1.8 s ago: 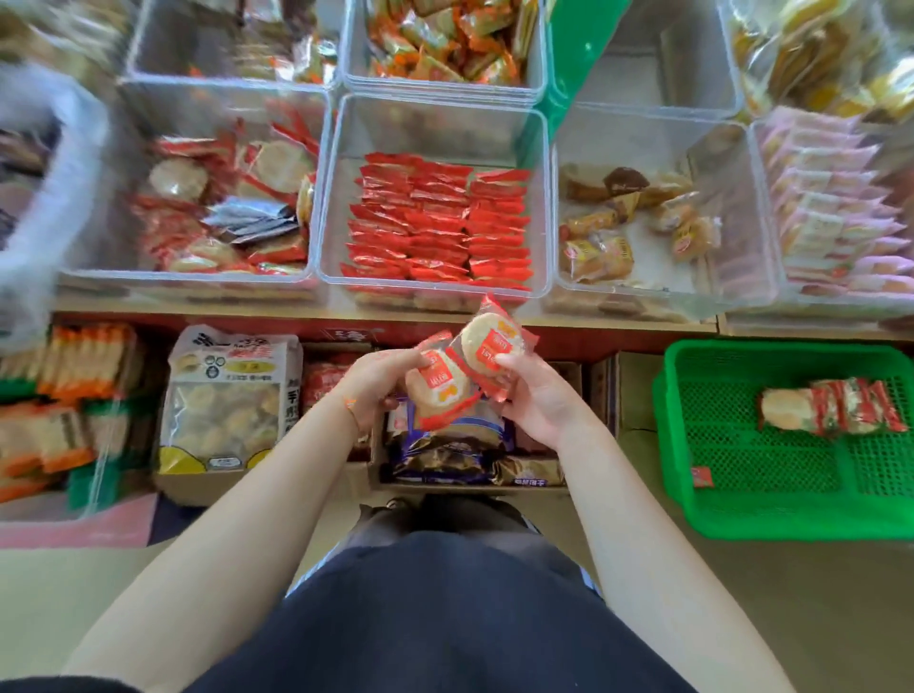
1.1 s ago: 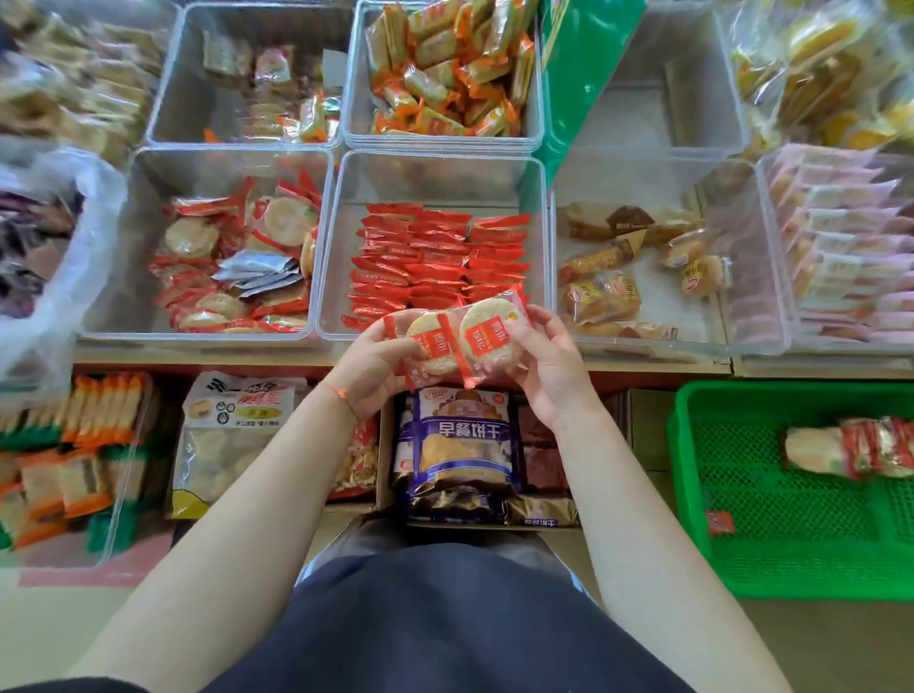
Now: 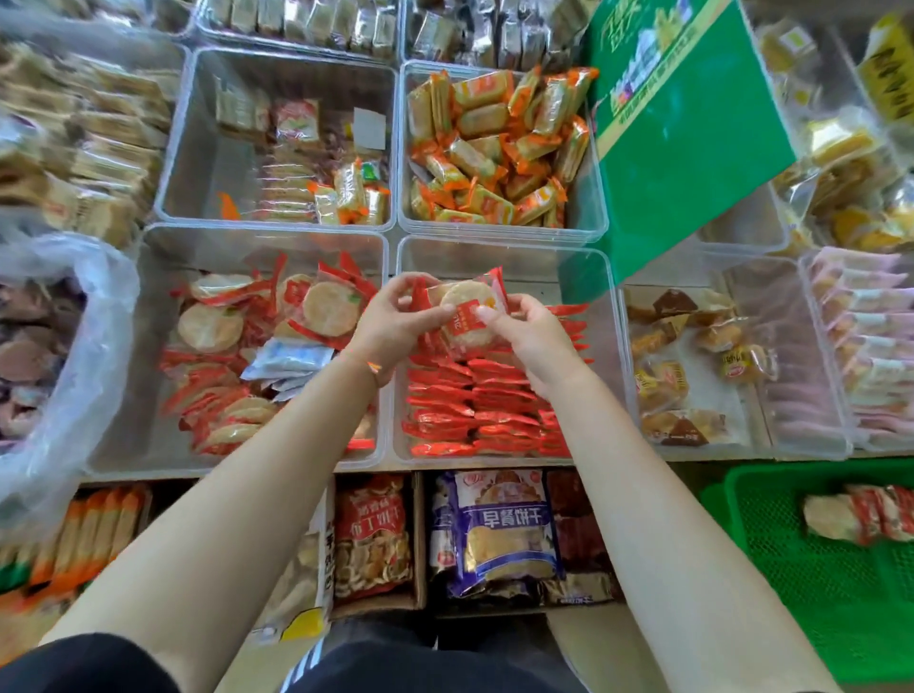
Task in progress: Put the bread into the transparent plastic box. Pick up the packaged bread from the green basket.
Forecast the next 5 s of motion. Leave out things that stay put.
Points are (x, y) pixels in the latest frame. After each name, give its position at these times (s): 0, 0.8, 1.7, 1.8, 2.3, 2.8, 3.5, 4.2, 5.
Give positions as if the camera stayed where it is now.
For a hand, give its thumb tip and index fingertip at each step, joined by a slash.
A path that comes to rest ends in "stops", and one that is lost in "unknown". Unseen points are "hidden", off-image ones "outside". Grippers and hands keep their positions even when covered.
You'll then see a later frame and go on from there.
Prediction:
round bread in red-edged wrapper: (468, 307) (443, 286) hidden hidden hidden hidden hidden hidden hidden
round bread in red-edged wrapper: (431, 299) (424, 245) (427, 275) (428, 277) (425, 276) (433, 275) (445, 273) (445, 273) hidden
round bread in red-edged wrapper: (835, 516) (835, 516) (835, 516) (835, 516) (835, 516) (835, 516) (835, 516) (835, 516) (811, 515)
left hand: (456, 309)/(441, 287) (412, 269)/(406, 240) (408, 288)/(405, 245) (409, 288)/(404, 247) (408, 288)/(406, 249) (410, 281)/(408, 251) (418, 281)/(409, 256) (433, 310)/(425, 284) (905, 510)/(885, 509)
right hand: (473, 310)/(483, 306) (461, 284)/(453, 260) (439, 276)/(429, 267) (427, 282)/(427, 278) (434, 281)/(435, 275) (436, 302)/(431, 296) (416, 326)/(430, 287) (433, 347)/(440, 312) (884, 503)/(877, 503)

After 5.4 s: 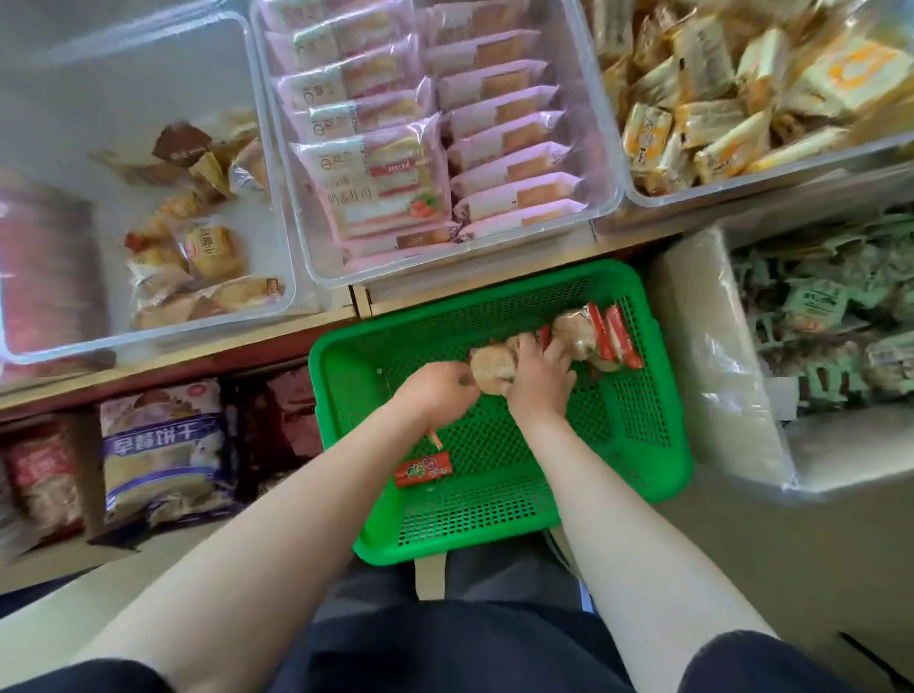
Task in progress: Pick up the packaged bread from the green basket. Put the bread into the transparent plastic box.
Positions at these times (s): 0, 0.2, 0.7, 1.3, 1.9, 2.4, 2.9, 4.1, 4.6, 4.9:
round bread in red-edged wrapper: (494, 367) (486, 369) (440, 399) (150, 413) outside outside outside hidden hidden hidden
round bread in red-edged wrapper: hidden hidden (408, 386) (47, 452) outside outside outside outside outside outside
left hand: (472, 386)/(473, 390) (461, 399)/(458, 378) (453, 422)/(452, 402) (43, 434)/(77, 434) outside outside outside outside stops
right hand: (501, 385)/(525, 344) (486, 380)/(517, 343) (457, 388)/(460, 387) (62, 431)/(76, 410) outside outside outside outside outside outside

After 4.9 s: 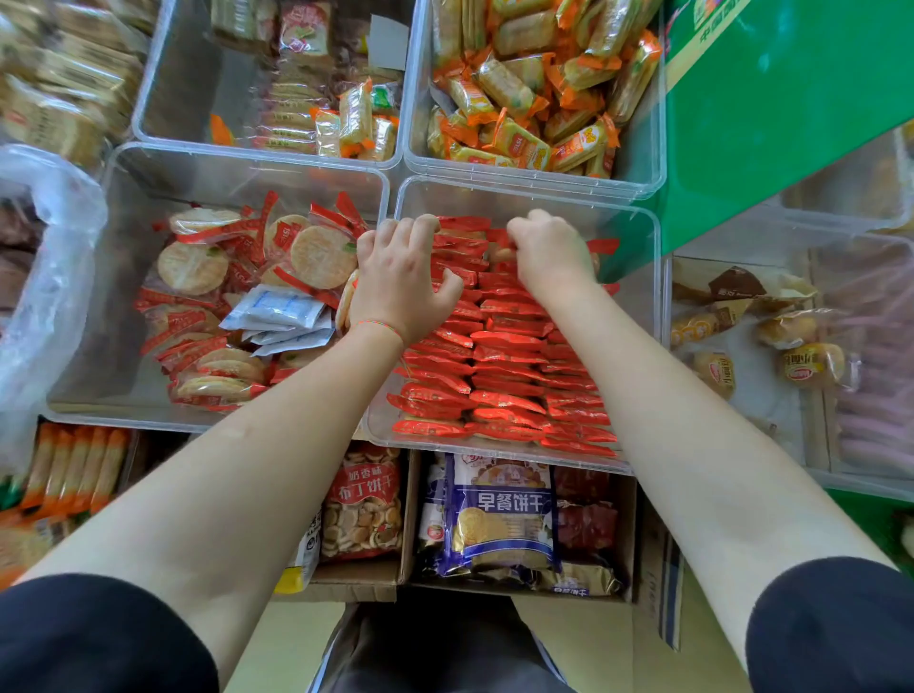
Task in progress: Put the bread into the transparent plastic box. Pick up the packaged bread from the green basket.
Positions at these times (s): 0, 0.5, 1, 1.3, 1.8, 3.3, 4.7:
round bread in red-edged wrapper: (503, 249) (524, 240) stops
round bread in red-edged wrapper: outside outside outside outside outside (795, 526) (453, 274)
round bread in red-edged wrapper: outside outside outside outside outside outside (583, 274)
left hand: (448, 268)/(432, 233) (449, 268)/(431, 237) (463, 311)/(454, 282) (637, 443)/(627, 420) outside outside/(887, 587) (448, 293)/(427, 278)
right hand: (536, 238)/(524, 237) (498, 268)/(490, 261) (508, 342)/(502, 311) (636, 430)/(626, 427) outside outside (619, 266)/(592, 254)

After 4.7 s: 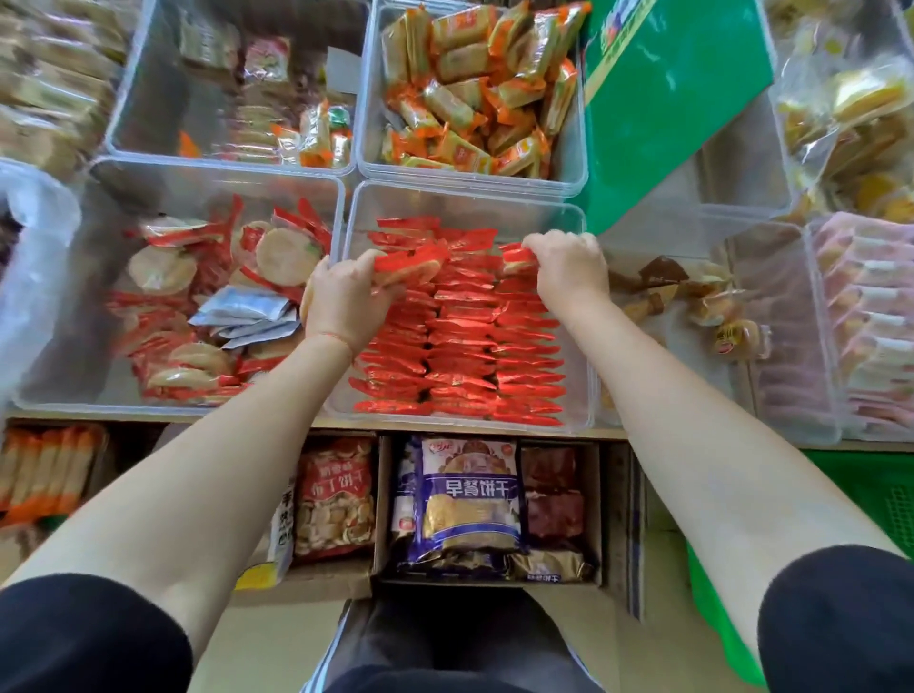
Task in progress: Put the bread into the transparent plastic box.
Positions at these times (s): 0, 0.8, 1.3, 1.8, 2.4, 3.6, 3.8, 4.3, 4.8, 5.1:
round bread in red-edged wrapper: (408, 269) (417, 266) (528, 241) (512, 250) (508, 244) (530, 242) stops
round bread in red-edged wrapper: (518, 259) (532, 240) hidden hidden hidden hidden hidden hidden hidden hidden
left hand: (401, 281)/(382, 270) (401, 282)/(389, 272) (401, 283)/(387, 273) (399, 284)/(384, 286) (398, 284)/(381, 293) (398, 284)/(382, 290) (399, 285)/(383, 290) (374, 283)/(385, 259) (349, 274)/(342, 232) (347, 276)/(339, 234)
right hand: (551, 253)/(529, 244) (449, 261)/(432, 230) (555, 236)/(538, 222) (540, 246)/(539, 242) (514, 256)/(509, 258) (474, 283)/(492, 253) (460, 275)/(481, 247) (417, 332)/(420, 308) (376, 382)/(386, 382) (374, 388)/(382, 384)

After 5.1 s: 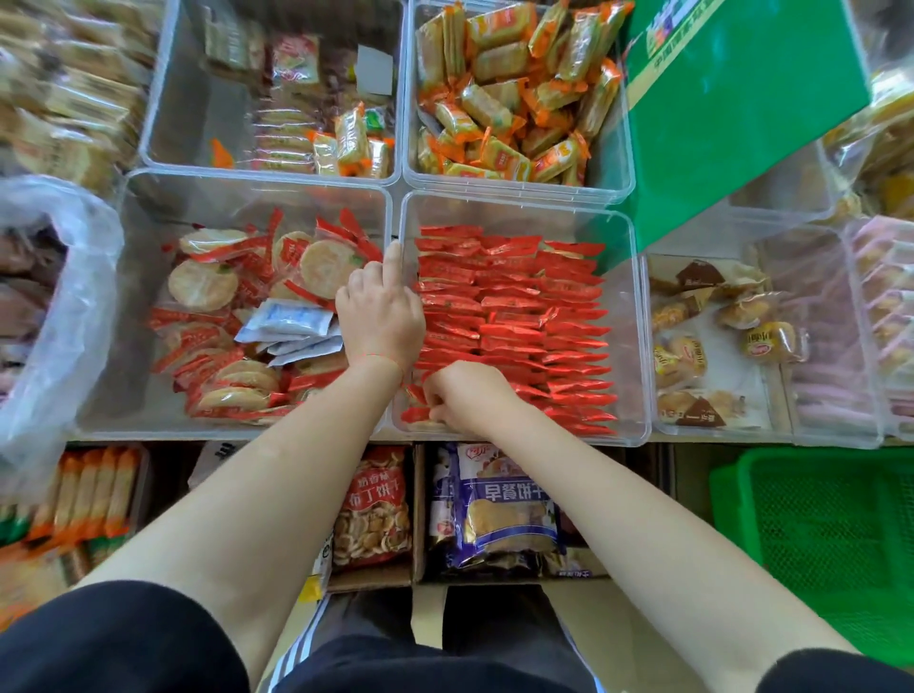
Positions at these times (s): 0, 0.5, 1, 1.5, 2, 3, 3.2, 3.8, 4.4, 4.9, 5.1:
right hand: (429, 403)/(435, 398) (418, 301)/(441, 265) (482, 286)/(500, 257) (482, 298)/(500, 243) (473, 303)/(498, 248) (416, 278)/(437, 239) (416, 278)/(434, 238) (550, 276)/(573, 259) (561, 312)/(560, 310) (554, 301)/(557, 307) (549, 308)/(536, 295)

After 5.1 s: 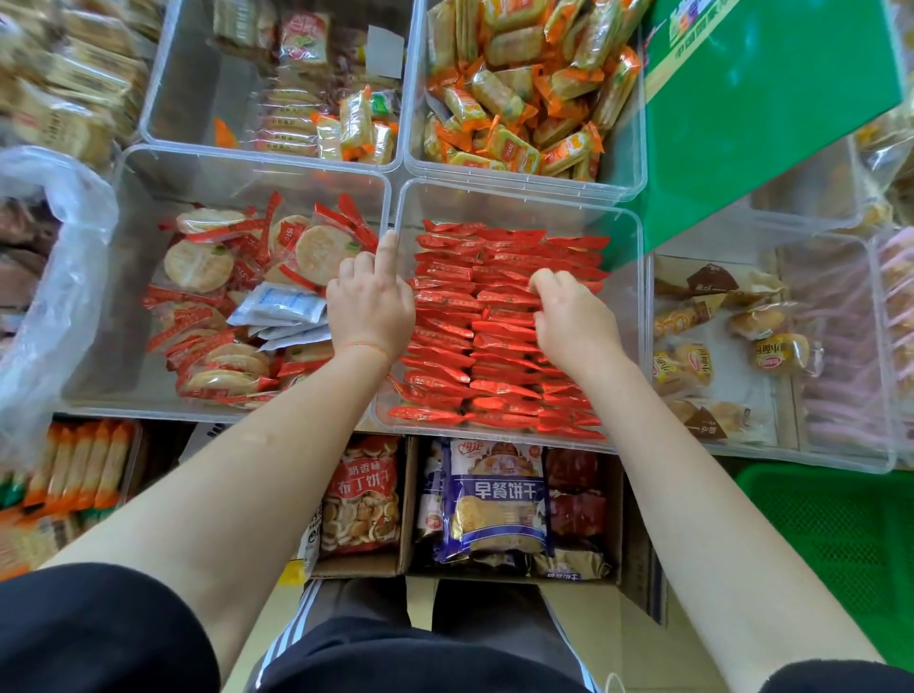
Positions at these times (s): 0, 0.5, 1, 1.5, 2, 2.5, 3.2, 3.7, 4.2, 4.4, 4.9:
right hand: (546, 307)/(534, 293) (470, 350)/(482, 344) (399, 379)/(413, 307) (462, 291)/(492, 249) (536, 269)/(561, 237) (549, 285)/(569, 264) (481, 351)/(515, 285) (452, 325)/(460, 295) (437, 319)/(435, 316) (432, 329)/(427, 331) (434, 337)/(430, 342)

